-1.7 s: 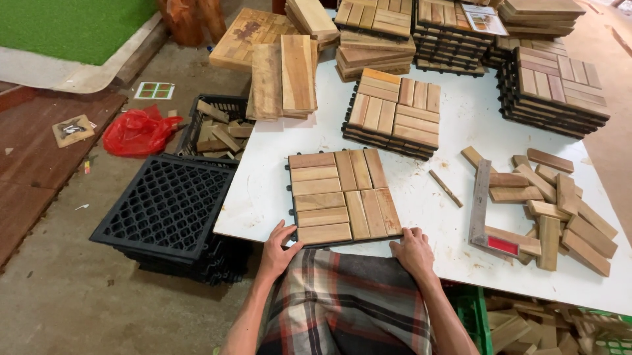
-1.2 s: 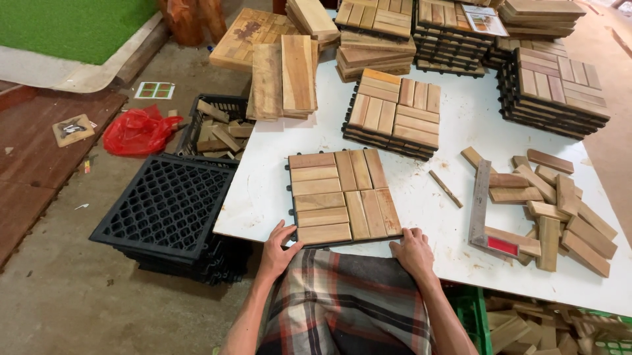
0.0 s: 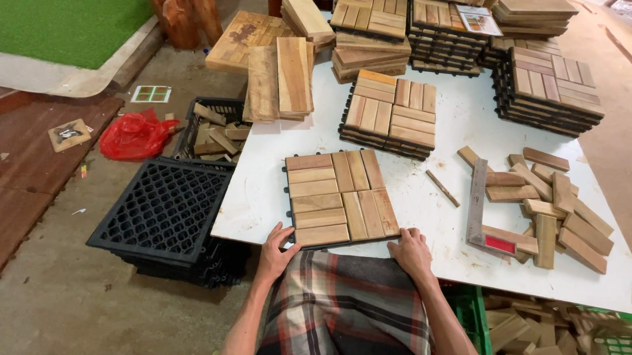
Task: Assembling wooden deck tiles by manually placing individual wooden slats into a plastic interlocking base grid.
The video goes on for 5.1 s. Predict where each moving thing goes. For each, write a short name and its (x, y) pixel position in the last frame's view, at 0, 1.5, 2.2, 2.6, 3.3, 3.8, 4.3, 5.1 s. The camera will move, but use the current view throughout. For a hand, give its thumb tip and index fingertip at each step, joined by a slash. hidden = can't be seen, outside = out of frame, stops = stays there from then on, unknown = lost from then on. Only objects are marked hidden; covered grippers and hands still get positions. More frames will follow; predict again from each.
left hand: (302, 245)/(294, 230) (302, 238)/(286, 210) stops
right hand: (389, 245)/(401, 232) (373, 256)/(391, 253) stops

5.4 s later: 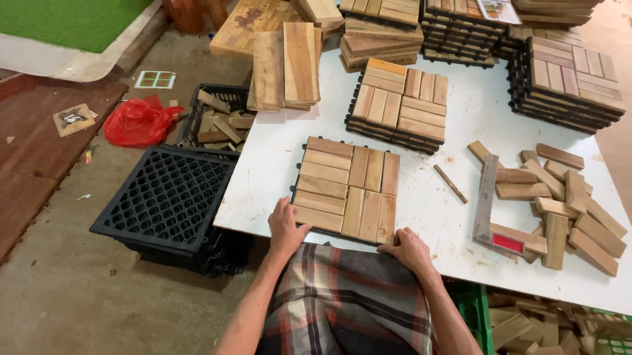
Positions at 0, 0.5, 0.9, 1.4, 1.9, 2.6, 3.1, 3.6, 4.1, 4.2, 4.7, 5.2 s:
light wooden slat: (317, 219) (318, 209) (321, 209) (323, 201) (324, 194) (315, 193) (306, 191) (310, 194) (326, 200) (330, 203) (324, 192) (324, 202)
light wooden slat: (320, 203) (320, 203) (324, 201) hidden hidden (310, 191) (301, 188) (305, 188) (308, 187) (309, 187) (312, 187) (310, 195)
light wooden slat: (322, 187) (322, 187) (322, 187) (322, 187) hidden hidden hidden (301, 185) (293, 193) stops
left hand: (310, 225)/(296, 211) (315, 233)/(312, 220) (327, 225)/(315, 201) (328, 212)/(318, 193) (323, 207)/(318, 187) (321, 204)/(306, 199) (309, 204)/(294, 193) (308, 205)/(295, 192) (332, 210)/(315, 199) (332, 214)/(318, 201) (324, 203)/(312, 190) (317, 214)/(309, 200)
right hand: (380, 250)/(397, 247) (380, 249)/(398, 246) (381, 250)/(398, 246) (380, 246)/(400, 245) (381, 250)/(398, 245) (382, 248)/(398, 243) (380, 247)/(397, 244) (383, 244)/(397, 244) stops

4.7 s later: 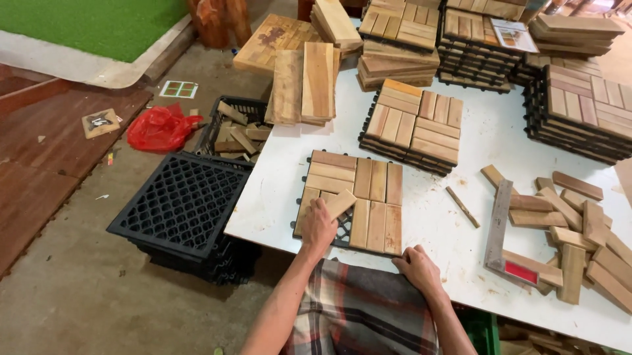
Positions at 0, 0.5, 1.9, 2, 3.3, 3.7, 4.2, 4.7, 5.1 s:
left hand: (333, 218)/(322, 204) (326, 229)/(319, 213) (323, 244)/(318, 209) (316, 241)/(308, 207) (353, 220)/(324, 191) (347, 229)/(323, 201) (336, 225)/(328, 193) stops
right hand: (394, 259)/(406, 265) (393, 261)/(404, 266) (394, 263)/(403, 266) (394, 263)/(402, 266) (395, 257)/(407, 267) (386, 261)/(405, 276) (389, 242)/(395, 251) (388, 220)/(402, 205) (391, 211)/(413, 189)

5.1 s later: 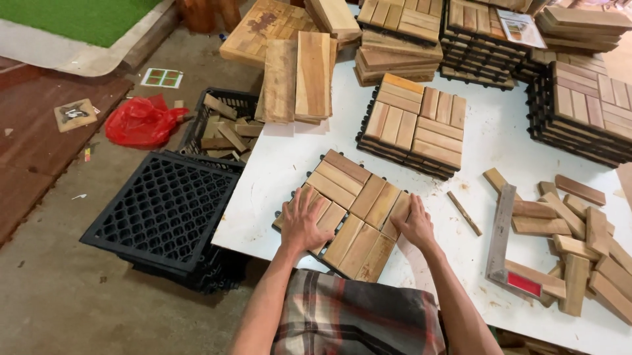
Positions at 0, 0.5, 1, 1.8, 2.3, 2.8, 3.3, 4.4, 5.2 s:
brown wooden slat: (397, 215) (400, 212) (391, 208) (391, 211) (390, 211) (400, 208) (401, 205) (400, 233) (382, 281)
left hand: (330, 235)/(323, 200) (330, 234)/(323, 199) (331, 235)/(324, 200) (330, 235)/(323, 199) (330, 235)/(323, 200) (330, 235)/(323, 199) (331, 234)/(324, 199) (330, 227)/(336, 194) (335, 285)/(300, 235)
right hand: (389, 218)/(412, 193) (410, 201)/(423, 183) (408, 200)/(414, 190) (401, 207)/(411, 196) (401, 207)/(410, 196) (415, 201)/(416, 189) (415, 197)/(412, 184) (402, 228)/(418, 214) (401, 276)/(417, 256)

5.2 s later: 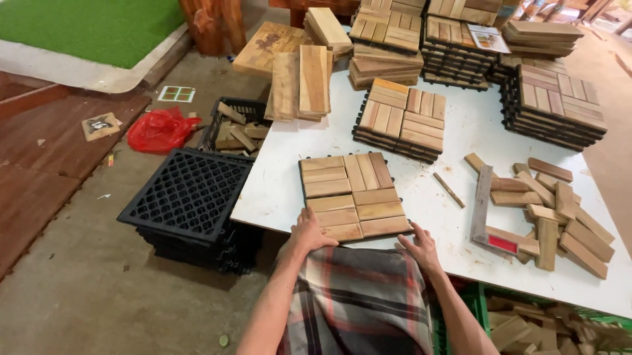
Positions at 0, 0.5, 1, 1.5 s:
left hand: (342, 245)/(310, 208) (319, 231)/(304, 216) (344, 248)/(313, 220) (330, 224)/(308, 208)
right hand: (398, 238)/(411, 223) (393, 257)/(399, 238) (387, 263)/(408, 230) (391, 261)/(409, 244)

